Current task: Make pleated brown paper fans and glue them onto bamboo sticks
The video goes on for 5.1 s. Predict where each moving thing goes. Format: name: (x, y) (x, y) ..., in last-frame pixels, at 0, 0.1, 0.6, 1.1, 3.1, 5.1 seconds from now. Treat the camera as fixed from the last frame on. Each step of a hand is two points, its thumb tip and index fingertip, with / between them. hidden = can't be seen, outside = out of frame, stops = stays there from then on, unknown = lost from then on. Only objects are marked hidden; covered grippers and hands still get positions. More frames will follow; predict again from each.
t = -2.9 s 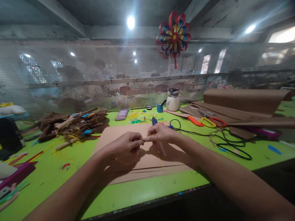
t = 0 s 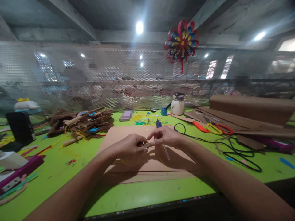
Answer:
bamboo stick with folded brown paper fan: (144, 146) (144, 146) (144, 146) (137, 139) (118, 121) (119, 132)
left hand: (146, 149)/(146, 151) (147, 149)/(147, 151) (146, 150)/(146, 152) (145, 140)/(144, 146) (126, 120)/(124, 122) (122, 130)/(116, 134)
right hand: (151, 146)/(148, 141) (151, 146)/(148, 142) (152, 145)/(148, 139) (161, 114)/(157, 123) unknown

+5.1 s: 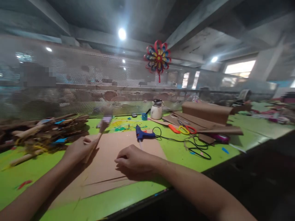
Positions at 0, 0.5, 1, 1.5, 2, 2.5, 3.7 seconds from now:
bamboo stick with folded brown paper fan: (96, 141) (100, 137) (66, 153) stops
small brown paper square: hidden hidden hidden hidden (171, 131) (124, 139) (120, 156)
small brown paper square: (206, 139) (206, 139) (205, 138) (209, 134) (173, 129) (126, 137) (142, 131)
left hand: (99, 140)/(92, 145) (102, 135)/(102, 134) (133, 136)/(133, 138) (130, 141)/(130, 141) (132, 138)/(134, 134) (127, 137)/(128, 135) (124, 150)/(123, 148)
right hand: (119, 163)/(119, 166) (165, 125)/(166, 129) (206, 141)/(209, 143) (213, 132)/(212, 133) (179, 121)/(177, 124) (130, 129)/(136, 137) (144, 130)/(139, 129)

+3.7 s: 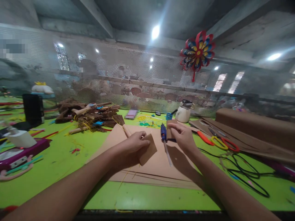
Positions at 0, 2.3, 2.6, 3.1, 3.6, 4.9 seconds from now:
small brown paper square: (147, 149) (158, 127) (160, 123) (154, 131) (148, 128) (155, 135)
small brown paper square: (171, 130) (169, 135) (171, 125) (162, 130) (170, 128) (163, 145)
left hand: (152, 144)/(150, 141) (153, 125)/(145, 122) (170, 129)/(168, 125) (153, 126)/(154, 130) (149, 123)/(151, 122) (156, 128)/(159, 128)
right hand: (173, 129)/(167, 126) (167, 131)/(168, 139) (164, 136)/(161, 139) (158, 139)/(153, 138) (171, 129)/(175, 115) (162, 138)/(158, 132)

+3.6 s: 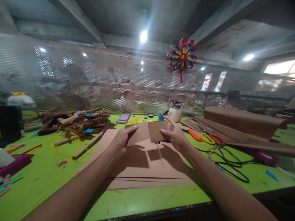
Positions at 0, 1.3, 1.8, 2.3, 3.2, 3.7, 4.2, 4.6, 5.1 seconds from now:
small brown paper square: (139, 133) (146, 139) (147, 142) (144, 137) (138, 151) (140, 152) (148, 147) (149, 145) (152, 145)
small brown paper square: (158, 131) (152, 147) (153, 144) (159, 130) (175, 152) (163, 148) hidden hidden hidden
left hand: (140, 127)/(142, 126) (146, 132)/(150, 131) (150, 135)/(150, 141) (148, 132)/(149, 139) (141, 146)/(141, 143) (139, 143)/(142, 141) (147, 140)/(146, 138) (147, 137)/(145, 137) (150, 137)/(152, 134)
right hand: (161, 131)/(165, 117) (153, 141)/(148, 136) (157, 132)/(158, 136) (166, 124)/(166, 128) (181, 148)/(177, 148) (168, 144)/(165, 143) (160, 135)/(160, 139) (153, 136)/(155, 138) (156, 138)/(154, 135)

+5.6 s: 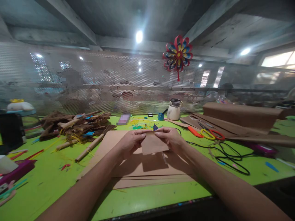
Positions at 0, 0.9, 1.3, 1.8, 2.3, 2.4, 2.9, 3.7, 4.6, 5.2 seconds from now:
small brown paper square: (153, 143) (151, 140) (150, 139) (150, 140) (152, 143) (152, 144) (152, 144) (153, 151) stops
left hand: (149, 136)/(153, 132) (147, 132)/(141, 136) (144, 131)/(141, 135) (149, 134)/(149, 131) (150, 136)/(152, 132) (150, 137)/(152, 132) (149, 138)/(152, 133) (153, 139)/(154, 144) (153, 139)/(148, 148) (153, 141)/(149, 150)
right hand: (157, 135)/(157, 133) (156, 133)/(157, 134) (157, 130)/(158, 134) (157, 131)/(157, 134) (156, 136)/(156, 134) (156, 136)/(156, 134) (157, 137)/(155, 132) (155, 141)/(154, 137) stops

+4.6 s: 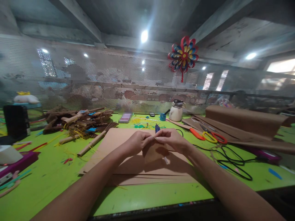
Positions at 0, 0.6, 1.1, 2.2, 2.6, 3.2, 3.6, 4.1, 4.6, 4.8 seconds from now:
small brown paper square: (155, 151) (156, 151) (157, 150) (157, 151) (158, 151) (159, 148) (157, 149) (158, 148) (158, 147) (161, 145)
left hand: (156, 138)/(150, 147) (156, 140)/(152, 148) (157, 139)/(153, 146) (157, 139)/(156, 145) (158, 140)/(157, 145) (157, 138)/(152, 145) (156, 138)/(155, 144) (156, 139)/(152, 145) (159, 139)/(154, 147) (158, 139)/(155, 147)
right hand: (158, 140)/(156, 139) (158, 140)/(156, 139) (160, 139)/(158, 136) (158, 137)/(159, 139) (160, 139)/(158, 138) (166, 132)/(164, 134) (156, 137)/(158, 138) (164, 128)/(165, 130) (158, 134)/(161, 136) (160, 132)/(162, 134)

